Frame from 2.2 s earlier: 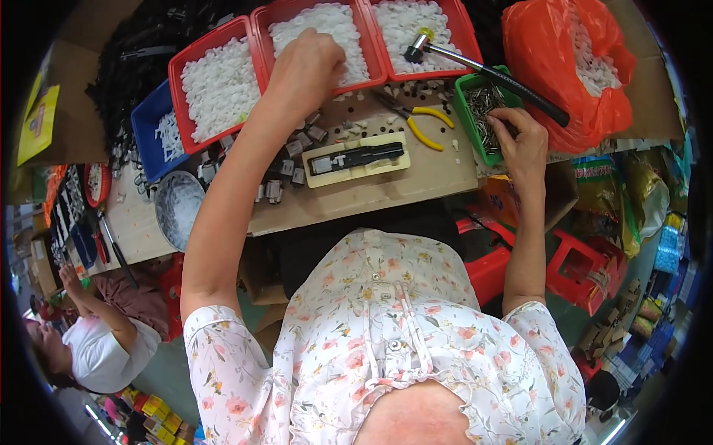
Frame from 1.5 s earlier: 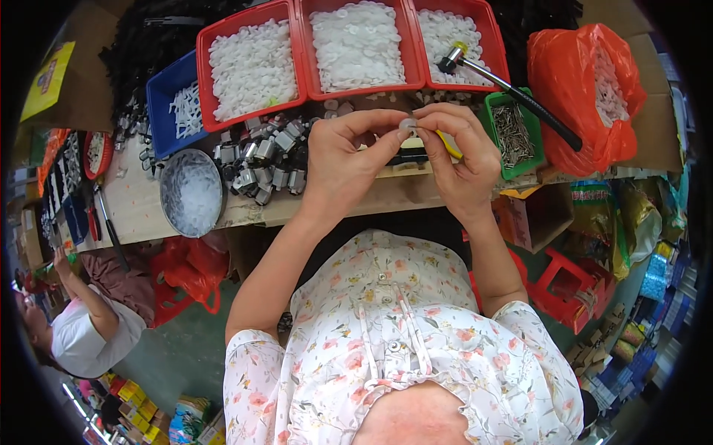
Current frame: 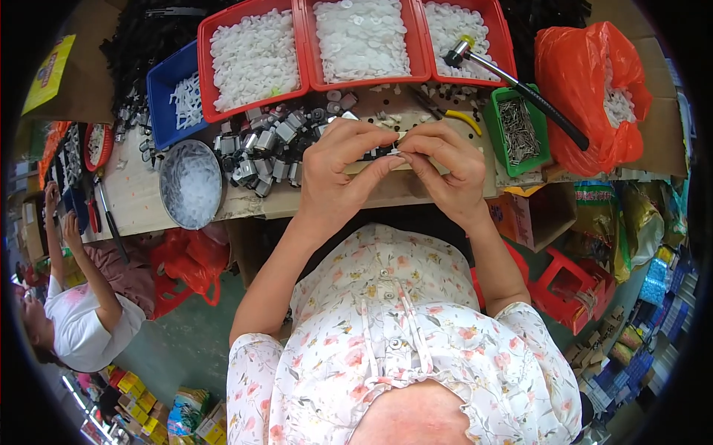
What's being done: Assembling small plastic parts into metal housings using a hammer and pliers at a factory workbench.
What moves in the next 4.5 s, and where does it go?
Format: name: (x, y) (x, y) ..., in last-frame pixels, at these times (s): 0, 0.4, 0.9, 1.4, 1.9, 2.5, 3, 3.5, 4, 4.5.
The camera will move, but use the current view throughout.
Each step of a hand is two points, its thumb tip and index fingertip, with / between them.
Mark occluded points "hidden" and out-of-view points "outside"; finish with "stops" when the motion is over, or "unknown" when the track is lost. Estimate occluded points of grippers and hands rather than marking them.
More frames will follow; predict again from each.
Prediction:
left hand: (394, 163)/(390, 136) (374, 170)/(375, 147) (374, 178)/(381, 162) (370, 175)/(375, 156) (387, 152)/(395, 136) (433, 50)/(433, 48) (430, 55)/(432, 54) (432, 50)/(432, 46) (432, 84)/(429, 85) (423, 92)/(423, 89)
right hand: (408, 154)/(405, 145) (397, 158)/(397, 146) (396, 159)/(391, 149) (396, 157)/(389, 147) (508, 130)/(511, 119) (509, 135)/(513, 131) (510, 122)/(512, 114) (507, 114)/(509, 106) (453, 103)/(455, 87) (441, 111)/(446, 96)

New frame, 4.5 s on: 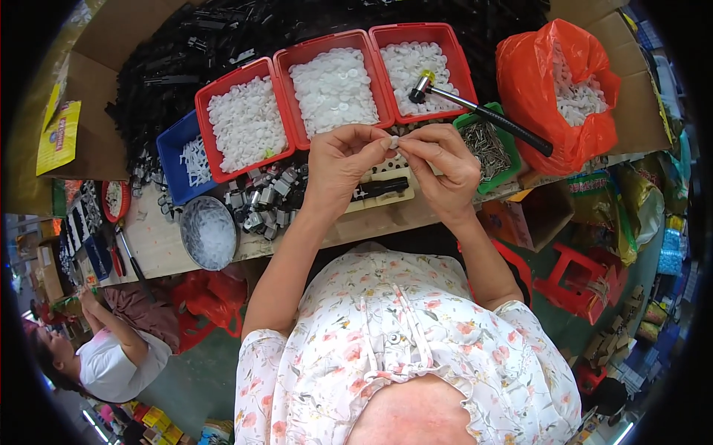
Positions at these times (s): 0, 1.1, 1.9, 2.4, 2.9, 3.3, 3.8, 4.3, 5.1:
small white plastic gear: (393, 142) (395, 157) (378, 174) hidden hidden hidden hidden hidden hidden
left hand: (386, 140)/(387, 135) (396, 172)/(391, 150) (381, 184)/(372, 164) (365, 209)/(361, 192) (367, 212)/(369, 197) (362, 211)/(364, 196) (363, 211)/(364, 195) (340, 189)/(333, 171) (215, 144)/(207, 139)
right hand: (404, 153)/(404, 141) (404, 160)/(403, 151) (388, 178)/(386, 169) (384, 190)/(382, 183) (380, 193)/(378, 185) (376, 198)/(370, 186) (534, 109)/(532, 96) (563, 63)/(560, 50) (586, 91)/(584, 80)

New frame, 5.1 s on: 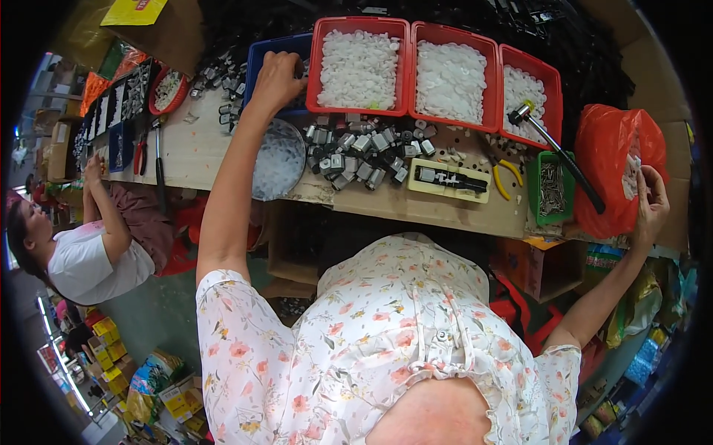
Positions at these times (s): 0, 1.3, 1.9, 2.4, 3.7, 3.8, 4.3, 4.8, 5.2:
long white plastic lever: hidden (586, 139) (451, 161) (448, 171) (472, 182) (471, 180) (467, 181) (466, 183) (472, 184)
small white plastic link: hidden hidden (406, 157) (430, 165) hidden hidden hidden hidden hidden
left hand: (304, 78)/(296, 70) (277, 145)/(279, 137) (399, 162)/(400, 149) (424, 166)/(427, 158) (446, 184)/(450, 163) (442, 184)/(446, 165) (451, 185)/(455, 175) (448, 187)/(456, 176) (454, 188)/(458, 176)
right hand: (641, 175)/(642, 165) (599, 153)/(600, 139) (467, 173)/(472, 163) (466, 189)/(470, 172) (489, 203)/(492, 183) (488, 200)/(491, 180) (478, 196)/(479, 177) (479, 192)/(482, 180) (457, 36)/(466, 18)

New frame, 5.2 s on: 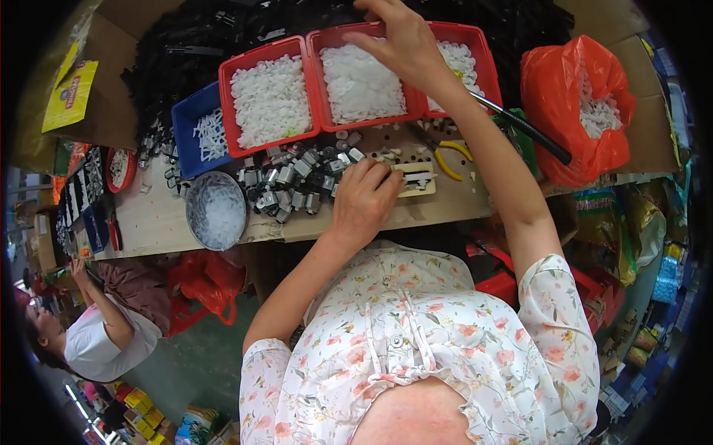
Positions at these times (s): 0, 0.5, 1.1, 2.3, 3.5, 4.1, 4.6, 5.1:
hammer with black handle: (507, 115) (507, 115) (507, 115) (510, 119) (463, 197) (420, 202) (436, 199) (464, 201)
black plastic cover: hidden (353, 60) (395, 178) stops
left hand: (397, 186)/(397, 173) (359, 148)/(354, 127) (373, 171)/(376, 157) (380, 199)/(386, 178) (389, 194)/(385, 181) (397, 216)/(400, 194) (375, 209)/(377, 189) (395, 196)/(397, 179)
right hand: (352, 31)/(357, 10) (399, 60)/(396, 39) (413, 192)/(412, 164) (462, 112)/(467, 99) (448, 199)/(445, 174) (412, 200)/(399, 172) (427, 194)/(423, 173) (452, 193)/(453, 169)

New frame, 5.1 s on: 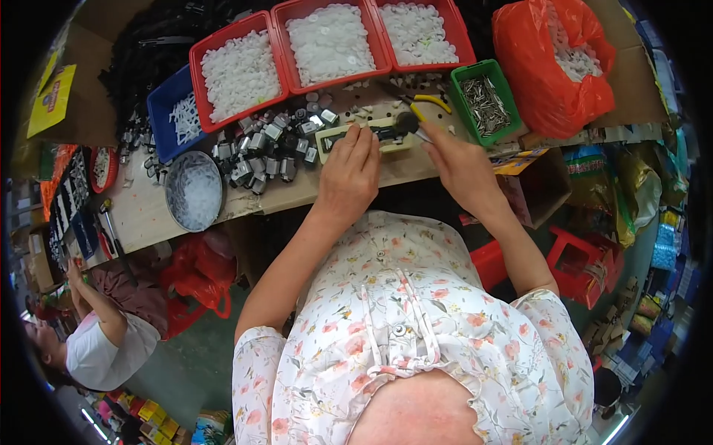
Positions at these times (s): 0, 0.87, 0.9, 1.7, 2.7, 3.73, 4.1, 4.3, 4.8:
hammer with black handle: (443, 150) (469, 56) stops
yellow-handled pliers: (414, 101) (414, 101) (414, 101) (428, 112) (429, 172) (420, 149) (414, 181) (388, 187) (417, 109)
black plastic housing with motor: (374, 136) (379, 135) (377, 131) (361, 140) (373, 199) (356, 153) (365, 186) (335, 210) hidden
black plastic cover: (374, 133) (379, 132) (377, 129) (361, 137) (371, 197) (356, 151) (365, 184) (335, 209) hidden
left hand: (373, 157)/(372, 138) (373, 146)/(375, 120) (371, 145)/(371, 118) (372, 139)/(368, 129) (371, 166)/(396, 195) (369, 159)/(373, 152) (364, 183)/(373, 195) (337, 215)/(340, 223) (276, 202)/(276, 186)
right hand: (431, 146)/(429, 121) (442, 41)/(442, 34) (441, 53)/(441, 45) (441, 135)/(438, 125) (440, 180)/(439, 176) (437, 170)/(423, 160) (425, 187)/(429, 183) (416, 183)/(412, 178) (435, 132)/(428, 110)

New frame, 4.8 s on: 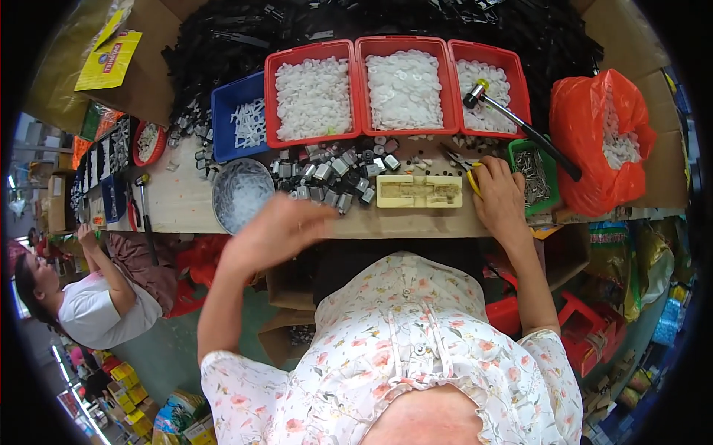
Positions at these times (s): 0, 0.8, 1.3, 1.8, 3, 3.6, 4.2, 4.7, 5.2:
black plastic housing shell: hidden (301, 40) (393, 72) (425, 181) (414, 188) hidden hidden (401, 192) (420, 190)
small silver motor: hidden hidden hidden hidden (379, 169) (404, 190) hidden hidden (392, 190)
left hand: (325, 230)/(327, 214) (286, 38)/(294, 28) (372, 90)/(374, 74) (379, 184)/(383, 170) (369, 166)/(372, 160) (389, 181)/(392, 179) (382, 202)/(387, 187) (379, 211)/(387, 188) (336, 126)/(339, 117)
right hand: (481, 191)/(479, 170) (470, 194)/(472, 167) (468, 171)/(471, 141) (453, 194)/(452, 179) (438, 209)/(428, 191) (408, 202)/(407, 179) (398, 197)/(395, 182) (408, 197)/(403, 179) (530, 179)/(531, 173)

